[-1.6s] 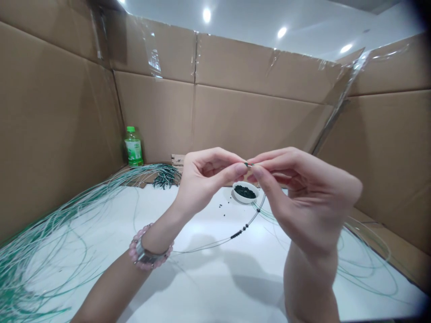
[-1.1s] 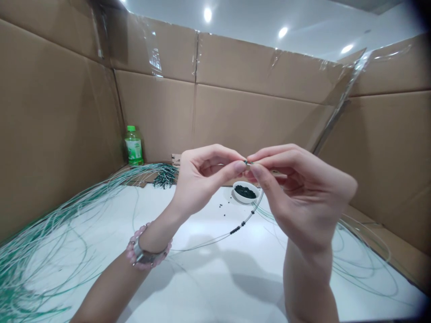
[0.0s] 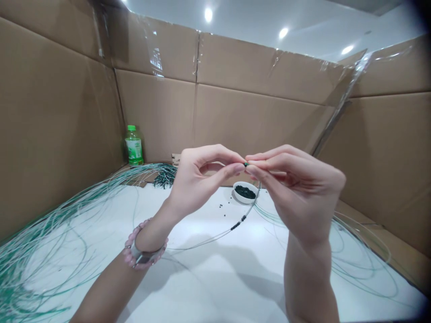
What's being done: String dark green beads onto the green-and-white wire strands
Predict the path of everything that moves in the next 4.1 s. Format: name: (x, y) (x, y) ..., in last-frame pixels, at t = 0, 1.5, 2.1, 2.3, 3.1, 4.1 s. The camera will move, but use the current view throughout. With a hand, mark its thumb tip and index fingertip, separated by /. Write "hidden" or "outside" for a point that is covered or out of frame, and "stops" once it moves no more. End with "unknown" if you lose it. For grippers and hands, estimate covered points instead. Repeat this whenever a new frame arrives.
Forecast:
left hand: (250, 171)/(247, 168) (238, 163)/(246, 172) (245, 164)/(241, 170) (248, 163)/(240, 168) (222, 205)/(224, 208) (217, 203)/(219, 208)
right hand: (250, 168)/(250, 173) (251, 169)/(245, 176) (247, 171)/(247, 174) (245, 178)/(243, 177) (248, 162)/(249, 168) (248, 163)/(249, 169)

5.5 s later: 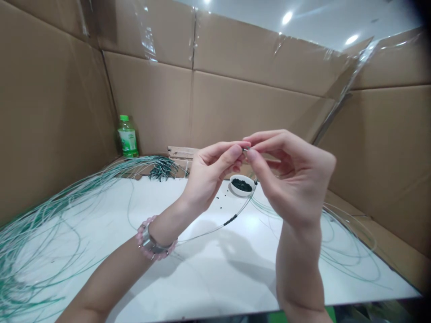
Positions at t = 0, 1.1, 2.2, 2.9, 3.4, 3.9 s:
green-and-white wire strand with beads: (222, 226) (223, 227) (218, 233) (216, 235) stops
left hand: (244, 145)/(248, 147) (248, 156)/(254, 148) (241, 150)/(236, 142) (244, 152)/(238, 148) (244, 154)/(238, 146) (240, 153)/(245, 148)
right hand: (248, 155)/(251, 160) (251, 164)/(249, 164) (252, 150)/(252, 155) (251, 157)/(245, 163) stops

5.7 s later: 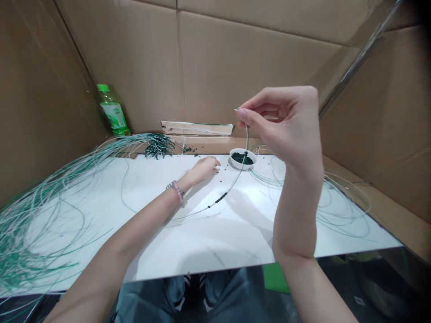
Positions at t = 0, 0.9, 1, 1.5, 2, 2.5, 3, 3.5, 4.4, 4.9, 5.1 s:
green-and-white wire strand with beads: (214, 204) (214, 195) (212, 198) (210, 208) (211, 206) (211, 199) (210, 203) (207, 214) (208, 206) (211, 210) (212, 209)
left hand: (217, 172)/(219, 172) (223, 97)/(224, 101) (232, 92)/(229, 98) (246, 102)/(246, 102) (246, 105)/(245, 101) (246, 103)/(247, 102) (246, 102)/(246, 101) (244, 103)/(244, 103) (241, 106)/(242, 101) (240, 113)/(245, 106) (240, 112)/(244, 111)
right hand: (238, 113)/(240, 122) (248, 109)/(249, 110) (252, 107)/(252, 108) (254, 118)/(253, 119) (250, 120)/(249, 122) (254, 119)/(253, 121) (250, 119)/(253, 119) (247, 109)/(251, 106) (251, 114)/(249, 108) (257, 113)/(248, 118) (254, 116)/(255, 104)

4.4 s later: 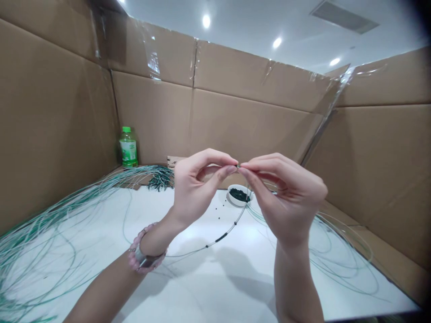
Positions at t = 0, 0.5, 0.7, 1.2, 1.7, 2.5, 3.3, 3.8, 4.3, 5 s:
green-and-white wire strand with beads: (214, 243) (216, 247) (217, 246) (216, 243) (217, 249) (220, 240) (227, 247) (224, 245) (224, 240) (218, 239)
left hand: (237, 169)/(238, 167) (236, 171)/(240, 168) (237, 171)/(239, 170) (237, 170)/(238, 171) (238, 169)/(234, 173) (235, 171)/(233, 175) (231, 165)/(228, 170) (218, 202)/(220, 200) (215, 209)/(216, 213) (236, 169)/(231, 166)
right hand: (244, 173)/(242, 173) (247, 173)/(242, 178) (246, 175)/(246, 172) (243, 173)/(248, 156) (239, 173)/(242, 161) (239, 185)/(236, 174) (239, 169)/(236, 176) (247, 164)/(245, 166) (245, 165)/(246, 170) (243, 169)/(244, 173)

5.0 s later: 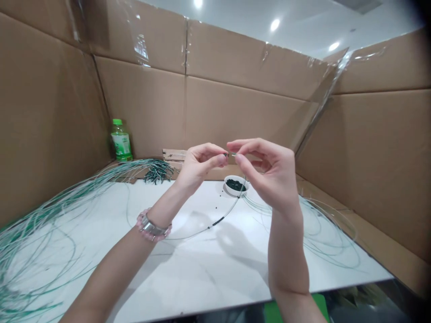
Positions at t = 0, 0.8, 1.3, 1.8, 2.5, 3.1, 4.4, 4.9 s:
green-and-white wire strand with beads: (212, 225) (208, 231) (209, 227) (205, 230) (205, 232) (204, 234) (206, 239) (221, 233)
dark green bead: (227, 155) (234, 161) (230, 161) (230, 158) (229, 160) (231, 162) (229, 159) hidden
left hand: (229, 158)/(225, 156) (237, 165)/(233, 162) (233, 164)/(228, 163) (232, 159)/(227, 161) (228, 158)/(227, 164) (228, 159)/(228, 165) (227, 159)/(228, 164) (220, 162)/(220, 159)
right hand: (237, 157)/(237, 161) (236, 167)/(238, 169) (234, 166)/(232, 170) (236, 166)/(235, 171) (238, 167)/(238, 173) (240, 168)/(240, 175) (234, 162)/(231, 167) (230, 164)/(228, 169)

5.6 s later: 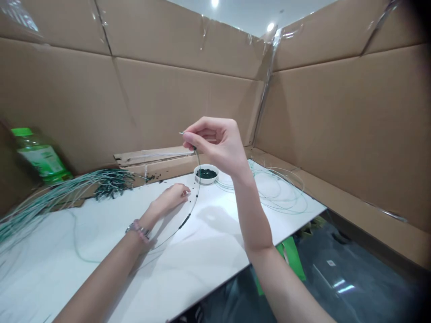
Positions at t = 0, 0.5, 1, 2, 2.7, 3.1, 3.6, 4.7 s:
green-and-white wire strand with beads: (178, 229) (178, 224) (174, 229) (149, 249) (152, 248) (152, 249) (150, 247) (144, 244)
left hand: (188, 199)/(190, 194) (191, 201)/(192, 202) (190, 186)/(191, 189) (174, 152)/(174, 153) (178, 158)/(175, 154) (178, 158)/(172, 155) (177, 158)/(174, 154) (172, 153)/(171, 149)
right hand: (182, 133)/(187, 142) (185, 136)/(188, 142) (181, 139)/(188, 144) (179, 161)/(176, 165) (183, 163)/(179, 167) (181, 163)/(178, 168) (182, 164)/(179, 168) (177, 153)/(175, 160)

